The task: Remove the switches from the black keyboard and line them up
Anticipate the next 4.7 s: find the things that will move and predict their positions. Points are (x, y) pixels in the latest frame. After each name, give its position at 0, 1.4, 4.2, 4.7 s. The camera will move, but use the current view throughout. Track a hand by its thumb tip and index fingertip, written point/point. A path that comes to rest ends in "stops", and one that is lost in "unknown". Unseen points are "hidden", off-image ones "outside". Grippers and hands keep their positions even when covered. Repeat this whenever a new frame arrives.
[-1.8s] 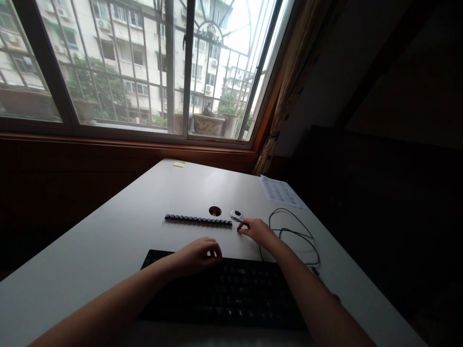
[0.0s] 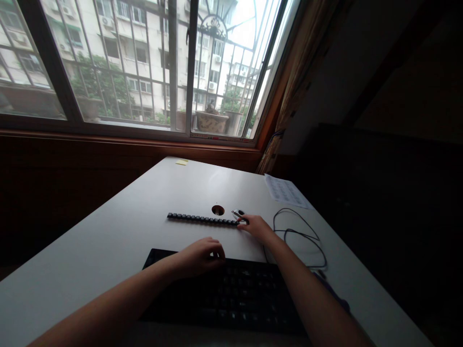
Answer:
keycap and switch puller: (244, 219) (328, 265) hidden (272, 238)
left hand: (223, 263)/(224, 263) (212, 260)/(213, 264) (153, 251)/(156, 249) (150, 253)/(156, 250)
right hand: (239, 227)/(237, 222) (318, 259)/(309, 254) unknown

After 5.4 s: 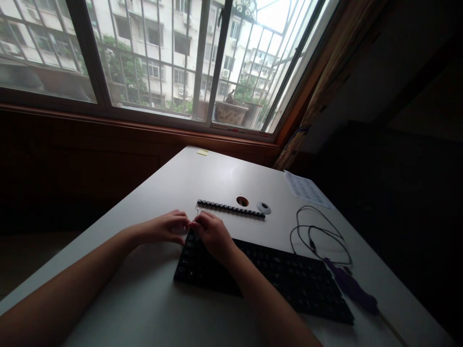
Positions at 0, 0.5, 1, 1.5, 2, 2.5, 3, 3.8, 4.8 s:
keycap and switch puller: (196, 224) (199, 224) (205, 218) (207, 216) (209, 215) (214, 212) (223, 209) (212, 218) (207, 219)
black keycap: hidden hidden (192, 232) (191, 227) (193, 226) (192, 227) (191, 217) (191, 218) (194, 222)
left hand: (185, 244)/(190, 231) (185, 245)/(191, 231) (185, 243)/(192, 231) (192, 222)/(198, 222) (191, 225)/(197, 219) (191, 228)/(196, 222) (189, 216)/(192, 212) (189, 217)/(187, 218) (193, 223)/(194, 219)
right hand: (191, 224)/(194, 229) (193, 228)/(195, 232) (198, 222)/(203, 229) (199, 220)/(199, 224) (199, 220)/(198, 221) (205, 215)/(205, 218) (217, 210)/(216, 214) (200, 220)/(200, 214) (197, 223)/(196, 218)

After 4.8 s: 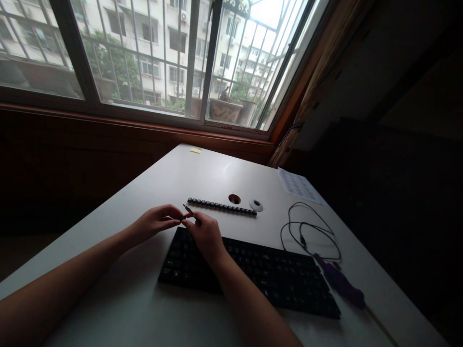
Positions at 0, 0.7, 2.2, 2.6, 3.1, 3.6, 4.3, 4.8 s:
keycap and switch puller: (195, 218) (213, 211) (209, 212) (209, 212) (209, 212) (214, 211) (214, 211) (217, 206)
black keycap: (182, 221) (184, 210) (188, 203) stops
left hand: (180, 222)/(182, 218) (182, 212)/(182, 210) (188, 206)/(191, 204) (188, 205)/(189, 205) (187, 206)/(190, 204) (186, 206)/(190, 205) (185, 206)/(190, 203) (177, 203)/(185, 198)
right hand: (184, 222)/(184, 217) (207, 207)/(200, 208) (204, 208)/(197, 211) (204, 208)/(196, 211) (203, 209)/(196, 211) (207, 207)/(200, 209) (206, 207)/(200, 210) (213, 204)/(210, 206)

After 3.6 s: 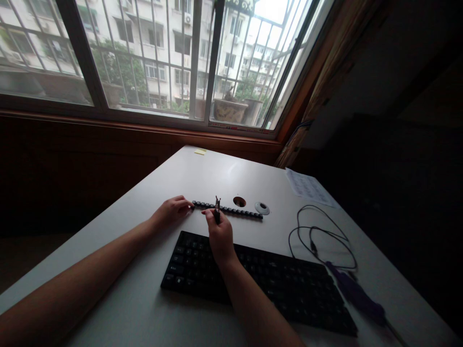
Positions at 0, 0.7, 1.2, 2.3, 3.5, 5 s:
keycap and switch puller: (217, 215) (217, 215) (221, 210) (194, 222) (192, 225) (190, 230)
left hand: (189, 209)/(194, 208) (189, 209)/(194, 206) (180, 207)/(189, 201) (182, 231)/(184, 229) (182, 235)/(185, 233) (183, 235)/(183, 234)
right hand: (210, 211)/(203, 213) (209, 211)/(203, 214) (216, 208)/(214, 210) (190, 224)/(185, 223) (187, 229)/(184, 233) (183, 236)/(184, 239)

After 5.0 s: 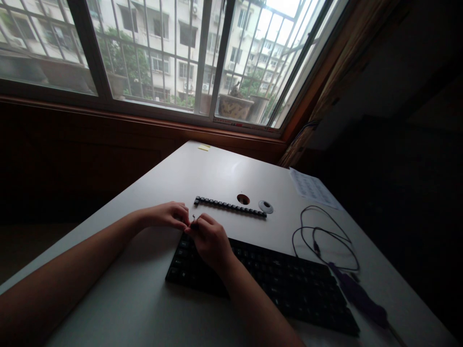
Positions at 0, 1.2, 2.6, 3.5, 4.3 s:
keycap and switch puller: (195, 225) (210, 213) (216, 210) stops
black keycap: hidden (198, 228) (199, 221) (193, 215) (193, 216)
left hand: (187, 230)/(187, 229) (193, 230)/(200, 225) (197, 224)/(202, 219) (194, 218)/(194, 212) (195, 220)/(193, 214)
right hand: (188, 230)/(189, 234) (202, 215)/(202, 218) (209, 210)/(210, 215) stops

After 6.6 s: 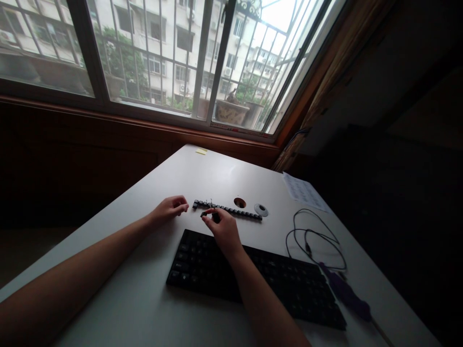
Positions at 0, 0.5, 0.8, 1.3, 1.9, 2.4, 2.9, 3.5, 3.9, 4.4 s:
keycap and switch puller: (215, 215) (209, 211) (208, 210) (210, 219) (209, 218) (207, 216) (207, 215) (210, 215) (231, 208) (259, 232)
right hand: (205, 218)/(205, 215) (204, 218)/(203, 214) (202, 215)/(202, 209) (206, 222)/(200, 213) (205, 221)/(199, 211) (204, 219)/(199, 208) (205, 218)/(199, 206) (206, 216)/(201, 207) (230, 205)/(225, 215) (261, 228)/(253, 230)

